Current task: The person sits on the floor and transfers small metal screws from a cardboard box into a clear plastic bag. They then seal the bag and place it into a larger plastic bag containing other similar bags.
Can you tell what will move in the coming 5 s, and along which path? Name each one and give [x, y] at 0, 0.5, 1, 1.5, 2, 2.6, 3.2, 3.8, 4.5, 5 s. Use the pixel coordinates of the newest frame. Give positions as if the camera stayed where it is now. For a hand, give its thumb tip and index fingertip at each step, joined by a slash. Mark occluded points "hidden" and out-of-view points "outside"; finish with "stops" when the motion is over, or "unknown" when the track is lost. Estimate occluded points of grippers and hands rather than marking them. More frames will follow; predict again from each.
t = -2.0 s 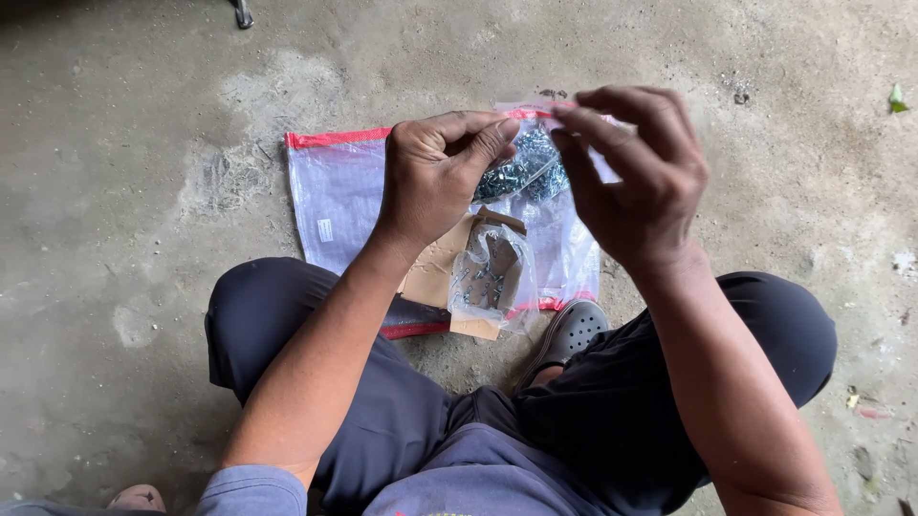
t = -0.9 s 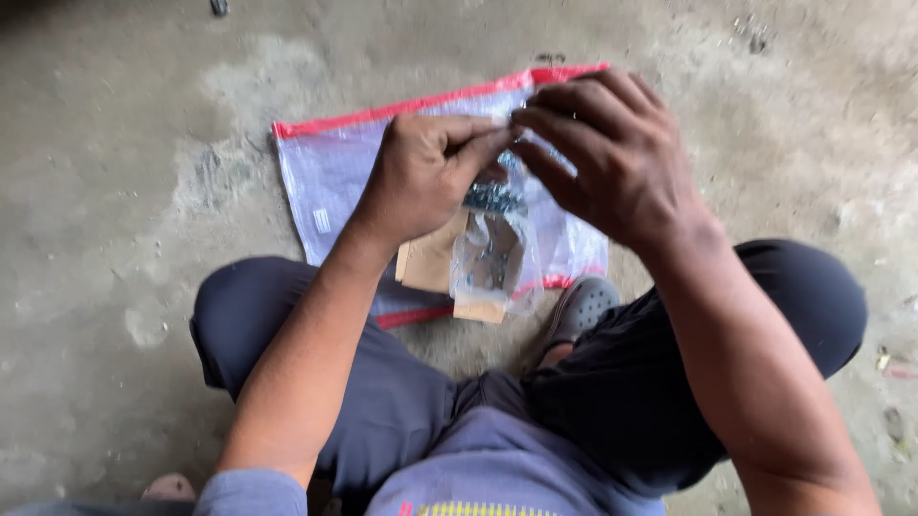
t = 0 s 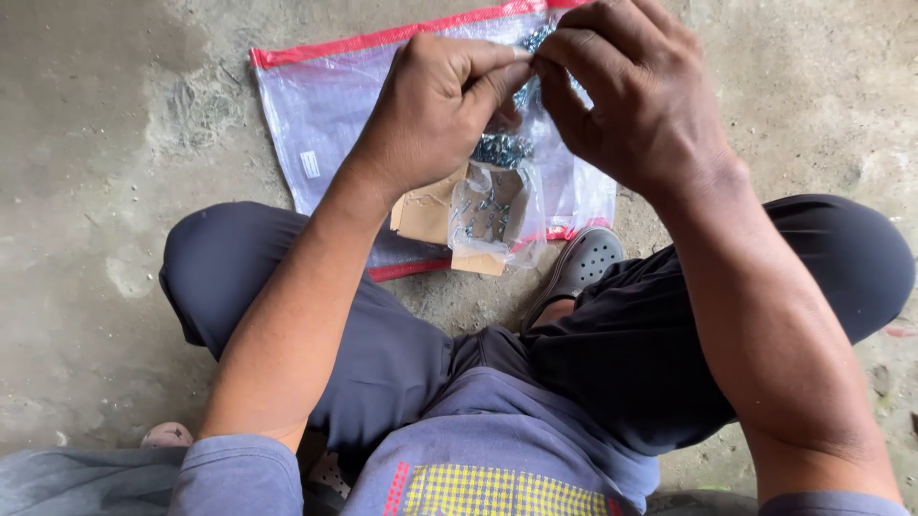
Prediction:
small clear bag of screws: [506, 129] [512, 129] [524, 132] [520, 128] [500, 89] [499, 90] [510, 100] [503, 84] [502, 94] [516, 119]
left hand: [534, 71]/[546, 79] [524, 65]/[515, 120] [519, 89]/[550, 80] [528, 80]/[553, 82] [490, 40]/[513, 31] [501, 9]/outside [504, 46]/[496, 59] [488, 35]/[481, 67] [498, 41]/[497, 66] [510, 73]/[521, 28]
right hand: [541, 46]/[544, 50] [521, 68]/[524, 50] [545, 62]/[545, 61] [555, 35]/[550, 51] outside [521, 101]/[506, 77] [605, 27]/[553, 70] [566, 40]/[578, 52] [547, 111]/[534, 4] [557, 68]/[553, 58]

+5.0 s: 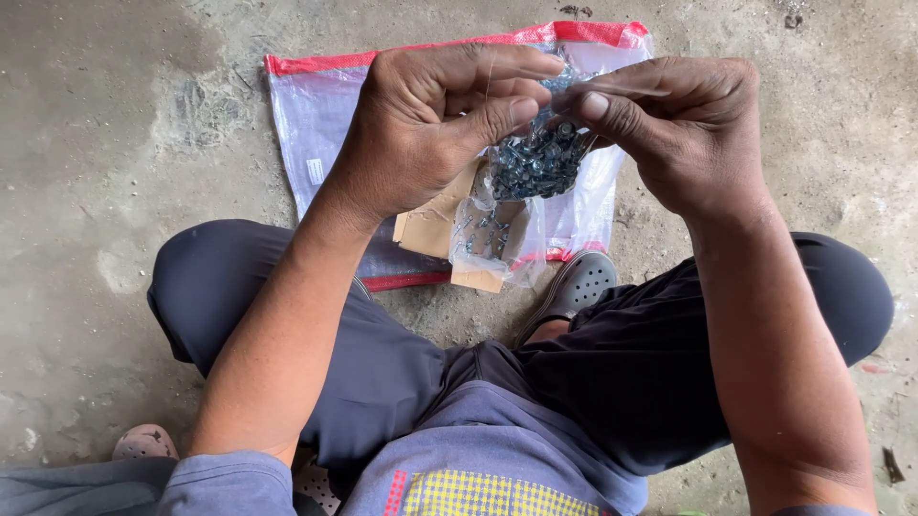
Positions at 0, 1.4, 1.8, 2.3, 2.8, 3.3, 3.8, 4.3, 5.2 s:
small clear bag of screws: [538, 151] [545, 143] [549, 147] [541, 153] [540, 153] [541, 121] [543, 107] [555, 117] [550, 104]
left hand: [538, 109]/[551, 69] [563, 157]/[570, 118] [554, 181]/[579, 111] [543, 150]/[572, 122] [546, 158]/[568, 120] [549, 139]/[547, 78] [534, 128]/[549, 56] [519, 124]/[546, 73] [537, 122]/[531, 79]
right hand: [579, 106]/[575, 95] [595, 96]/[584, 87] [612, 130]/[598, 134] [609, 135]/[594, 149] [605, 137]/[592, 157] [600, 125]/[586, 53] [604, 94]/[595, 94] [635, 49]/[541, 69] [573, 113]/[574, 102]

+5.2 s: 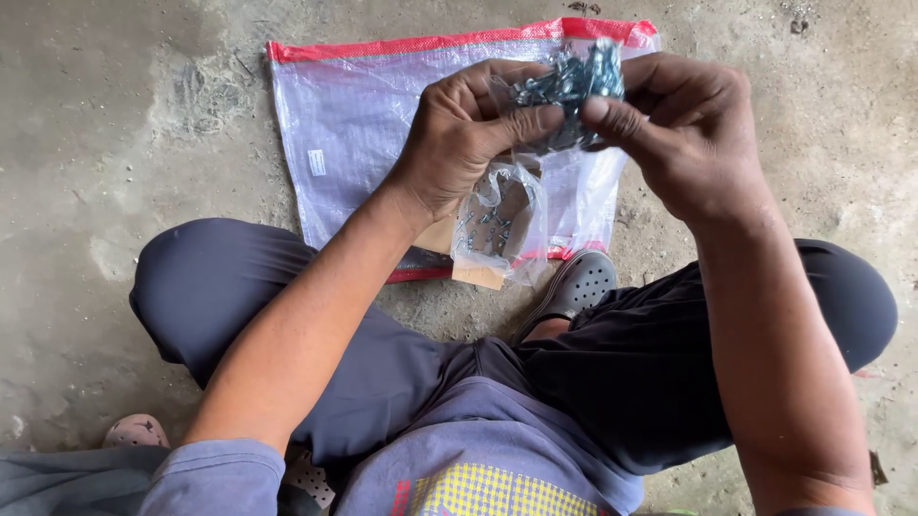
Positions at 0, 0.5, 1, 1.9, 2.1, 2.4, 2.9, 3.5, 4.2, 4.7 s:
small clear bag of screws: [565, 100] [556, 102] [504, 80] [558, 103] [549, 114] [541, 125] [532, 122] [532, 118] [535, 133] [529, 135]
left hand: [551, 118]/[546, 75] [544, 98]/[550, 76] [506, 68]/[501, 50] [521, 121]/[513, 84] [515, 124]/[514, 78] [532, 133]/[519, 86] [536, 131]/[532, 108] [534, 119]/[528, 78] [545, 130]/[545, 111] [513, 90]/[537, 87]
right hand: [589, 110]/[589, 100] [593, 130]/[588, 90] [779, 88]/[773, 54] [562, 141]/[569, 111] [553, 133]/[563, 135] [549, 142]/[551, 139] [549, 129]/[541, 136] [546, 129]/[555, 131] [556, 104]/[567, 140] [575, 91]/[576, 134]

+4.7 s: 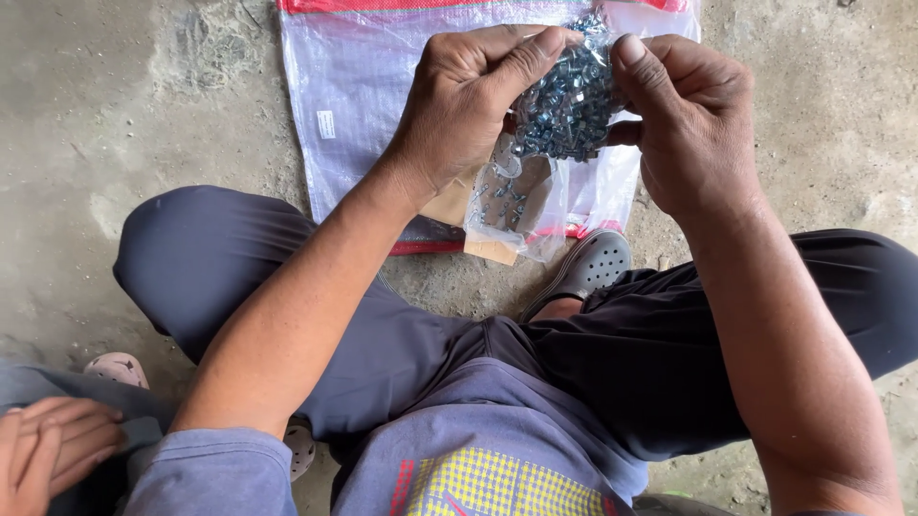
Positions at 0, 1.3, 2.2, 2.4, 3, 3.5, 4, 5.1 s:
small clear bag of screws: [567, 95] [563, 93] [569, 68] [568, 74] [588, 72] [663, 72] [580, 198] hidden
plastic-lined cardboard box: [495, 196] [495, 196] [495, 196] [495, 196] [495, 196] [495, 196] [495, 196] [493, 170]
left hand: [555, 39]/[580, 38] [551, 72]/[537, 75] [568, 85]/[555, 39] [553, 60]/[569, 60] [568, 74]/[575, 34] outside outside [490, 202]/[479, 215]
right hand: [623, 44]/[617, 96] [588, 82]/[569, 89] [592, 75]/[598, 75] [604, 56]/[599, 82] [598, 84]/[571, 80] [661, 63]/[661, 56] [567, 188]/[576, 197] [546, 211]/[548, 221]

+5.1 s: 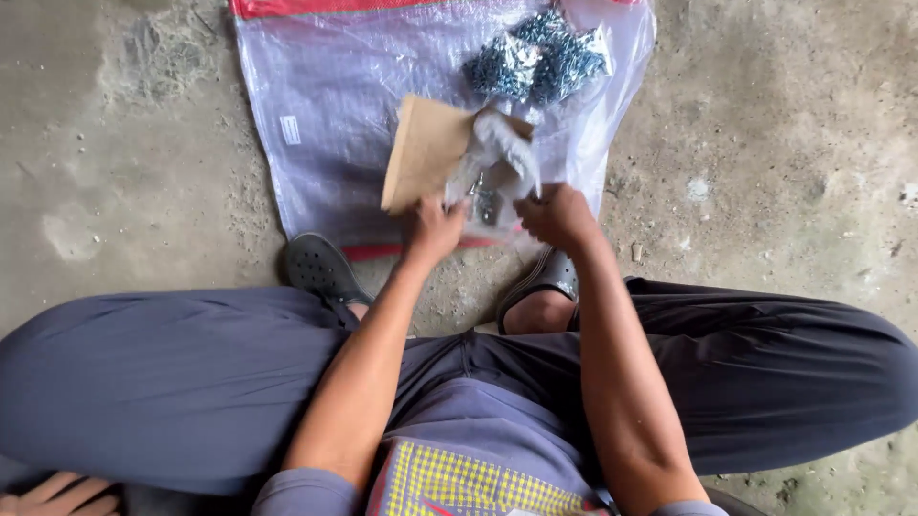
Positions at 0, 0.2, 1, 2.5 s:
plastic-lined cardboard box: [466, 168] [456, 159] [450, 161] [503, 182]
left hand: [466, 200]/[456, 214] [445, 198]/[436, 206] [433, 198]/[434, 201] [459, 205]/[462, 205]
right hand: [522, 206]/[524, 216] [537, 198]/[552, 207] [473, 193]/[468, 187] [482, 214]/[487, 205]

